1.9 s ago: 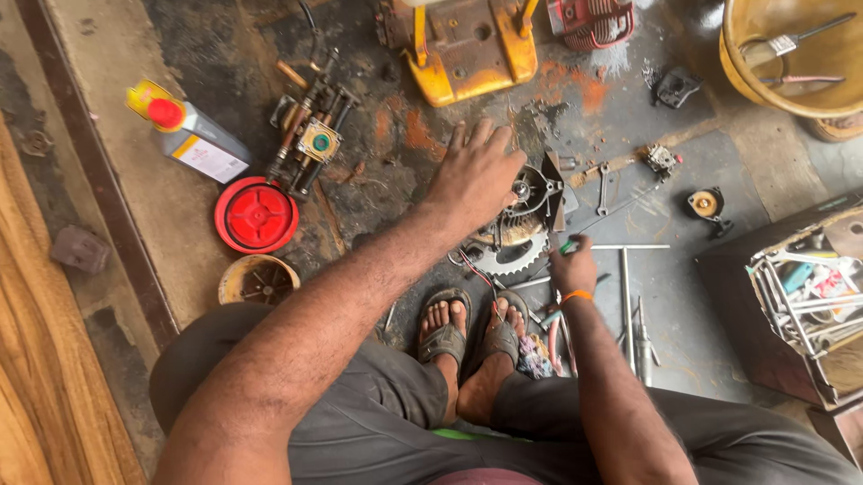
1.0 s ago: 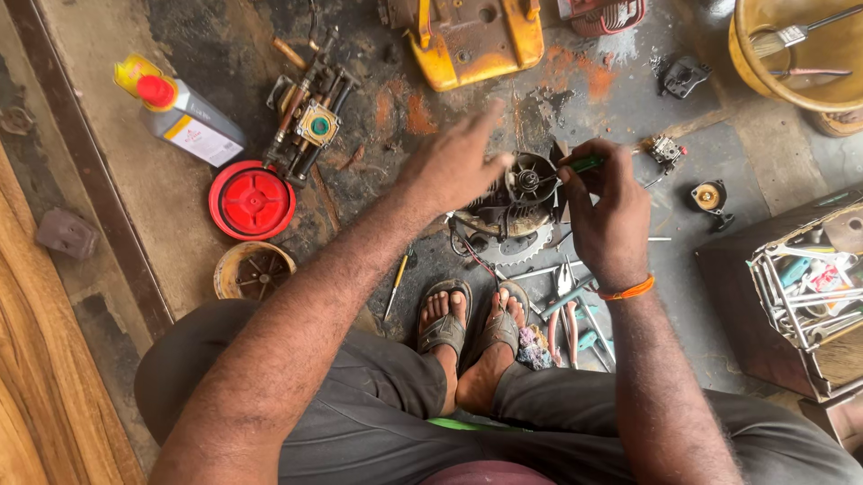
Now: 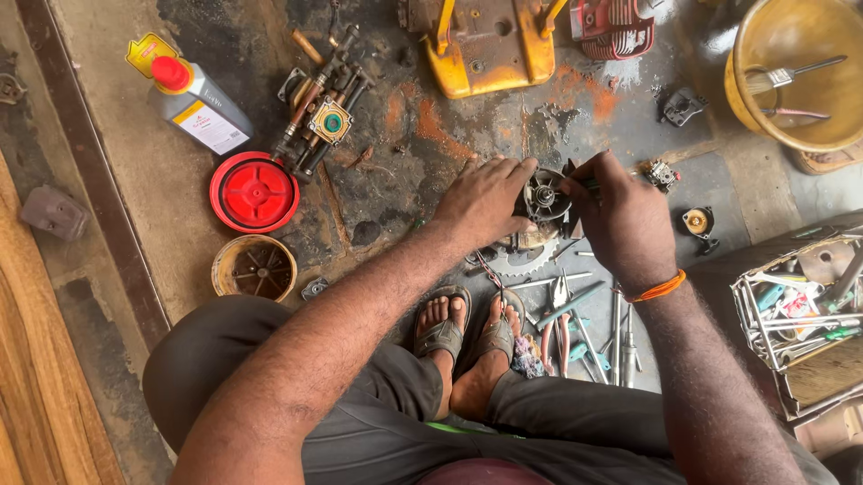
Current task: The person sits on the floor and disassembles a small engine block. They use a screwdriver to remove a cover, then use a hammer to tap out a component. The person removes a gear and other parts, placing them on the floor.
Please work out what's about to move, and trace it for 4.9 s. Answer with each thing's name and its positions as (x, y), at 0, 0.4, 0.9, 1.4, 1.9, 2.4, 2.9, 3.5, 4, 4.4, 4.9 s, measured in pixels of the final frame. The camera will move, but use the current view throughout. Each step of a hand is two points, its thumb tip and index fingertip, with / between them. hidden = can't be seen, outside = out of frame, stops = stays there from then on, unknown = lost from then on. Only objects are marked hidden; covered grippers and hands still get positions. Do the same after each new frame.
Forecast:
green-handled screwdriver: (583, 187) (574, 181) (586, 176) (586, 181) (575, 178) (592, 199) (576, 190) (595, 199) (570, 289) hidden hidden
left hand: (529, 232)/(528, 154) (530, 232)/(528, 155) (528, 230)/(526, 153) (528, 230)/(525, 154) (529, 229)/(525, 151) (527, 229)/(526, 152) (530, 228)/(527, 149) (533, 223)/(525, 140) (473, 157)/(436, 147) (470, 164)/(465, 174) (491, 172)/(482, 167)
right hand: (564, 183)/(582, 180) (556, 182)/(579, 183) (570, 169)/(590, 169) (570, 180)/(588, 177) (564, 176)/(584, 176) (571, 195)/(590, 193) (561, 188)/(580, 186) (602, 185)/(611, 180) (572, 287)/(571, 283) (574, 226)/(585, 211) (557, 229)/(570, 212)

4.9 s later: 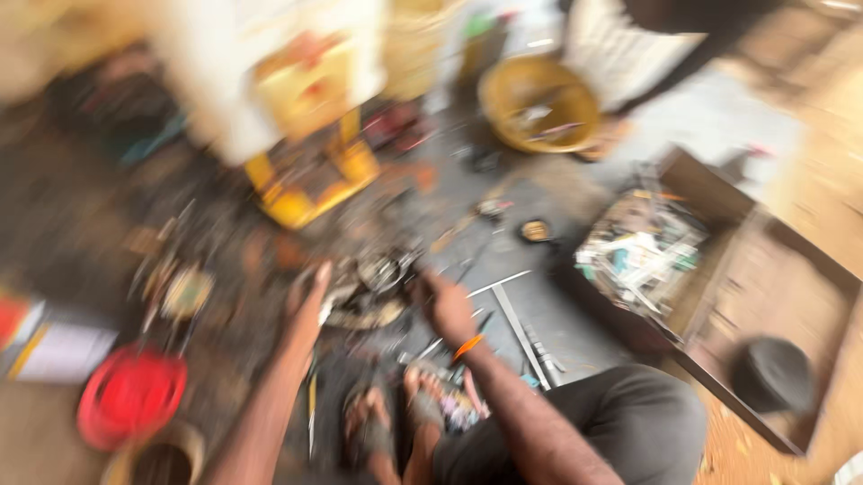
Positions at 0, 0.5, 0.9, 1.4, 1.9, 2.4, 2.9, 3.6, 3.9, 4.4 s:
small engine block: (369, 287) (372, 301) (378, 298) (379, 273) (369, 267) (372, 273) (377, 278) stops
teal T-handle wrench: (501, 376) (501, 376) (501, 376) (501, 376) (501, 376) (501, 376) (496, 376) (461, 247) (400, 245) (396, 253)
left hand: (327, 272)/(329, 269) (361, 269)/(325, 252) (376, 255)/(341, 236) (379, 279)/(331, 242) (368, 301)/(348, 262) (360, 301)/(352, 266) (366, 296)/(360, 263) (378, 304)/(349, 273) (374, 303)/(347, 275) (361, 300)/(350, 274)
right hand: (413, 289)/(418, 271) (409, 332)/(399, 328) (391, 336)/(378, 349) (390, 329)/(373, 364) (487, 325)/(493, 319) (503, 343)/(510, 338) (478, 351)/(498, 332) (464, 260)/(464, 246) (403, 256)/(411, 241) (432, 253)/(423, 236)

